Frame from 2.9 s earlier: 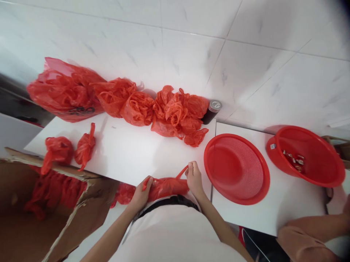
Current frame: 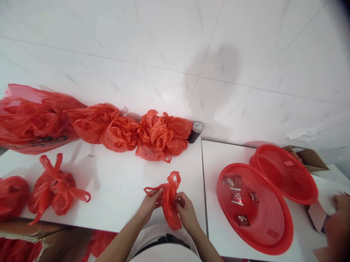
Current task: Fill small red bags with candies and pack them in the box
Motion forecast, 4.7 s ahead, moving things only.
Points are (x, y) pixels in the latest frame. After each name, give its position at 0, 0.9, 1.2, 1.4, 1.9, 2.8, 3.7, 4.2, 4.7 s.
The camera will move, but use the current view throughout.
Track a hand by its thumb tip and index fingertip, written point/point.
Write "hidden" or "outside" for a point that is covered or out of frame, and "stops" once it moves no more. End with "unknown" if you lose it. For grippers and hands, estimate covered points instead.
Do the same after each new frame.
small red plastic bag: (171, 200) (171, 196) (166, 190) (167, 189) (170, 184) (181, 182) (175, 210) (168, 204) (171, 203)
handful of red and white wrapped candies: (234, 189) (234, 189) (234, 189) (234, 189) (234, 189) (234, 189) (234, 189) (207, 167) (215, 175)
left hand: (163, 188)/(166, 190) (144, 187)/(144, 185) (153, 184)/(148, 177) (160, 185)/(148, 175) (135, 194)/(120, 182) (144, 200)/(153, 186) (149, 209)/(159, 190) (148, 207)/(135, 190) (150, 200)/(149, 196)
right hand: (175, 201)/(176, 201) (192, 184)/(191, 182) (184, 196)/(180, 193) (171, 196)/(165, 195) (186, 183)/(187, 189) (202, 198)/(205, 201) (204, 171)/(209, 162) (199, 166)/(204, 161) (214, 167)/(214, 169)

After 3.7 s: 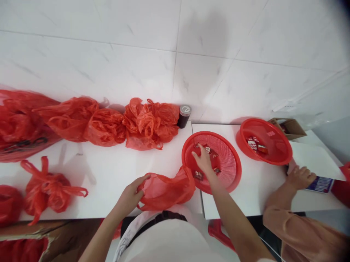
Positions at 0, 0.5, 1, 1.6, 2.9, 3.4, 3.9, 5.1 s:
small red plastic bag: (167, 190) (161, 186) (163, 185) (159, 187) (155, 189) (157, 190) (159, 190) (160, 189)
handful of red and white wrapped candies: (202, 151) (197, 149) (204, 154) (168, 190) (166, 185) (160, 187) stops
pair of dark red wrapped candies: (206, 174) (206, 174) (206, 174) (206, 174) (206, 174) (206, 174) (206, 174) (176, 181)
left hand: (142, 193)/(150, 175) (142, 192)/(127, 179) (141, 185)/(142, 182) (137, 186)/(139, 180) (136, 192)/(141, 188) (136, 192)/(139, 194) (139, 193)/(142, 194) (140, 188)/(138, 199)
right hand: (194, 152)/(198, 144) (190, 149)/(195, 143) (203, 147)/(203, 149) (164, 186)/(166, 185) (169, 175)/(162, 172) (171, 185)/(165, 174) (183, 179)/(179, 169) (178, 177)/(172, 178)

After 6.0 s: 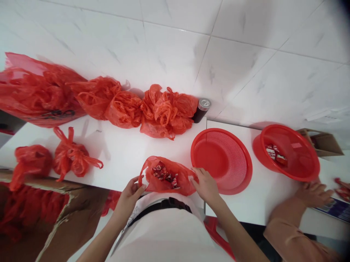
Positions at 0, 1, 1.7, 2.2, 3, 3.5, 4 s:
small red plastic bag: (168, 177) (161, 181) (156, 191) (156, 197) (163, 180) (155, 191) (156, 185)
left hand: (148, 183)/(146, 177) (153, 195)/(153, 171) (160, 193)/(166, 198) (157, 194)/(163, 185) (143, 189)/(154, 190) (137, 197)/(142, 207) (135, 191)/(138, 186)
right hand: (193, 176)/(191, 169) (181, 188)/(182, 189) (161, 239)/(161, 240) (159, 188)/(152, 186) (190, 168)/(189, 172) (165, 197)/(163, 194) (167, 185)/(161, 183)

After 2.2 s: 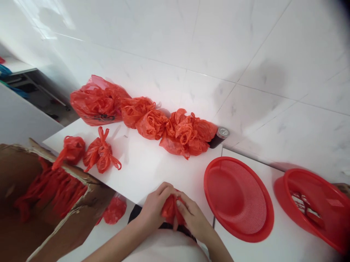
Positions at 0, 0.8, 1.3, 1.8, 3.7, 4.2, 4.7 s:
small red plastic bag: (172, 209) (180, 194) (168, 204) (168, 200) (48, 136) (62, 144) (59, 145)
left hand: (172, 207)/(179, 199) (164, 197)/(171, 202) (155, 204)/(155, 217) (153, 198)/(157, 192) (47, 134)/(42, 133) (70, 141)/(61, 145) (62, 143)/(59, 144)
right hand: (178, 200)/(170, 197) (207, 190)/(204, 194) (176, 215)/(173, 211) (179, 203)/(173, 199) (188, 201)/(188, 201) unknown

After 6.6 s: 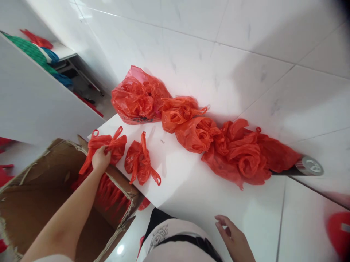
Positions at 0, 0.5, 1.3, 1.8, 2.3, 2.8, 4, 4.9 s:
small red plastic bag: (278, 154) (278, 154) (278, 154) (278, 154) (286, 160) outside outside (245, 238)
left hand: (112, 150)/(109, 146) (129, 154)/(125, 149) (161, 169)/(163, 163) (192, 191)/(194, 188) (233, 233)/(233, 229) (267, 247)/(251, 213) outside (238, 241)/(239, 227)
right hand: (217, 223)/(215, 220) (214, 222)/(212, 219) (244, 203)/(243, 197) (268, 164)/(260, 162) (281, 167)/(273, 161) outside outside outside/(257, 232)

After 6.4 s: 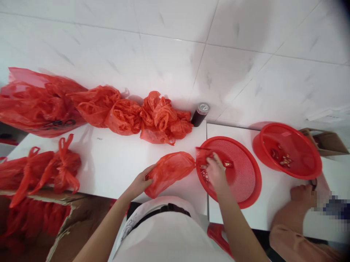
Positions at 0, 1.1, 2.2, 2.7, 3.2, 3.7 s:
red and yellow candy packet: (203, 156) (170, 171) stops
red candy with white dots: (205, 174) (205, 167) (156, 173) stops
red and white candy packet: (237, 177) (237, 177) (237, 177) (218, 160) (223, 164) hidden
left hand: (152, 181)/(158, 164) (151, 177)/(145, 170) (147, 175)/(148, 168) (146, 173)/(145, 165) stops
right hand: (204, 158)/(203, 151) (207, 163)/(205, 161) (205, 163)/(205, 159) (203, 160)/(211, 152) (220, 166)/(218, 161) unknown

